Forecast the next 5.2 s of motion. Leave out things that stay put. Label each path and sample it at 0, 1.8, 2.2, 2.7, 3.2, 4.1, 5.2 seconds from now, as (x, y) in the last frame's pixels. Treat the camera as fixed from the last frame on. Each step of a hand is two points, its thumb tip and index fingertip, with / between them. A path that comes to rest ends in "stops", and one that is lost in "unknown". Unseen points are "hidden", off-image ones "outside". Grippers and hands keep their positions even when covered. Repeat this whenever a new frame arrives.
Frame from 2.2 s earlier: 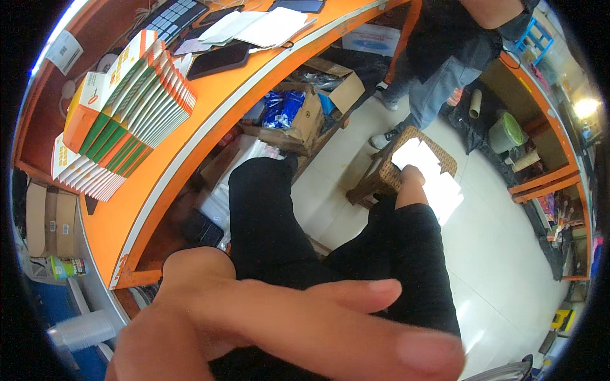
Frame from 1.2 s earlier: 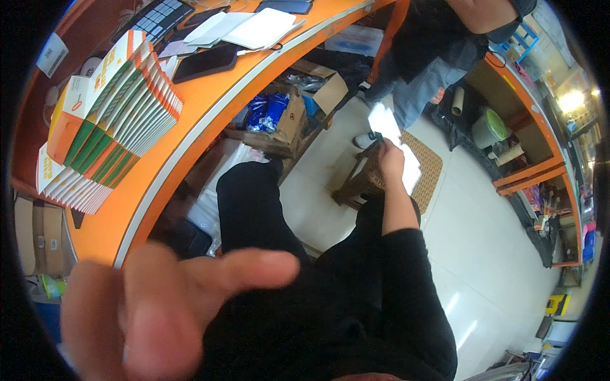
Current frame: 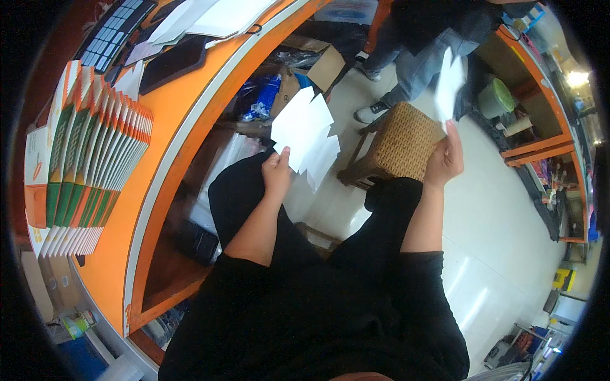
printed orange, green and white carton blank: (305, 135) (320, 175) (320, 173) (313, 148) (309, 160) (338, 133) (349, 169)
flat white die-cut carton blanks: (450, 86) (427, 154) stops
left hand: (286, 148)/(290, 162) (314, 173)/(312, 167) (310, 166)/(312, 163) (298, 156)/(296, 154) (307, 164)/(306, 163) (289, 154)/(293, 147) (313, 164)/(307, 168)
right hand: (440, 136)/(443, 125) (317, 170)/(313, 173) (335, 156)/(339, 152) (326, 164)/(329, 160) (320, 167)/(322, 163) (331, 152)/(322, 152) (314, 176)/(314, 172)

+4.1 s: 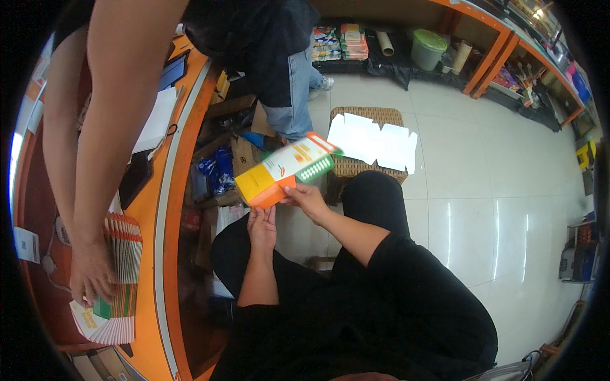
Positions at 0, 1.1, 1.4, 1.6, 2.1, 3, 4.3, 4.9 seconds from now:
printed orange, green and white carton blank: (286, 170) (311, 194) (304, 184) (306, 184) (297, 181) (307, 200) (274, 186) (256, 213)
left hand: (257, 206)/(258, 199) (278, 206)/(275, 211) (295, 214)/(290, 214) (285, 208)/(281, 212) (279, 207)/(278, 213) (275, 204)/(275, 212) (278, 208)/(281, 213) (263, 206)/(265, 201)
right hand: (286, 189)/(281, 192) (287, 215)/(286, 210) (294, 189)/(295, 196) (292, 196)/(294, 196) (283, 203)/(281, 204) (285, 207)/(285, 199) (305, 183)/(309, 176) (280, 216)/(282, 209)

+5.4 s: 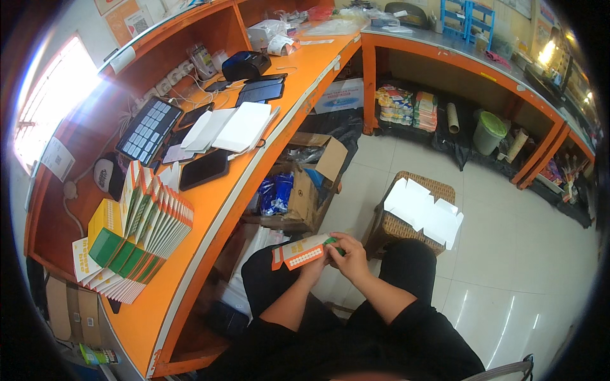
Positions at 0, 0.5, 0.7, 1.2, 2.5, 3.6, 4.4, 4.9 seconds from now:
printed orange, green and white carton blank: (307, 252) (321, 248) (332, 258) (331, 260) (334, 274) (367, 276) (393, 217) (361, 126)
left hand: (325, 245)/(326, 240) (340, 263)/(337, 256) (342, 266)/(340, 265) (314, 241)/(317, 241) (332, 251)/(337, 251) (354, 276)/(349, 275) (378, 210)/(380, 210) (347, 131)/(345, 126)
right hand: (330, 249)/(332, 246) (323, 260)/(325, 244) (336, 245)/(333, 241) (329, 252)/(330, 250) (331, 253)/(332, 247) (367, 265)/(369, 265) (382, 213)/(385, 213) (357, 115)/(350, 120)

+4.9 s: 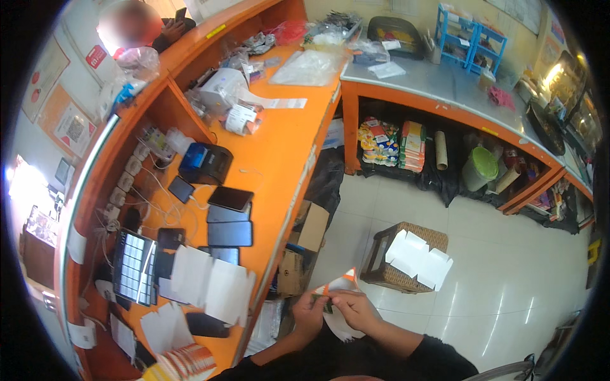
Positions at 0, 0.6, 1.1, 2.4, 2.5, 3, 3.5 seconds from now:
printed orange, green and white carton blank: (338, 297) (254, 226) (277, 99) (361, 68) (358, 68) (345, 50) (290, 27)
clear plastic bag with food box and receipt: (371, 52) (371, 52) (371, 52) (371, 57) (370, 57) (359, 47) (322, 11)
left hand: (325, 297)/(324, 285) (220, 211)/(218, 208) (248, 86)/(246, 90) (367, 59)/(365, 59) (367, 57)/(366, 60) (342, 35)/(345, 36) (289, 17)/(294, 19)
right hand: (334, 299)/(328, 295) (344, 131)/(338, 132) (401, 58)/(400, 65) (381, 65)/(393, 68) (381, 65)/(392, 68) (373, 51)/(380, 58) (341, 13)/(345, 11)

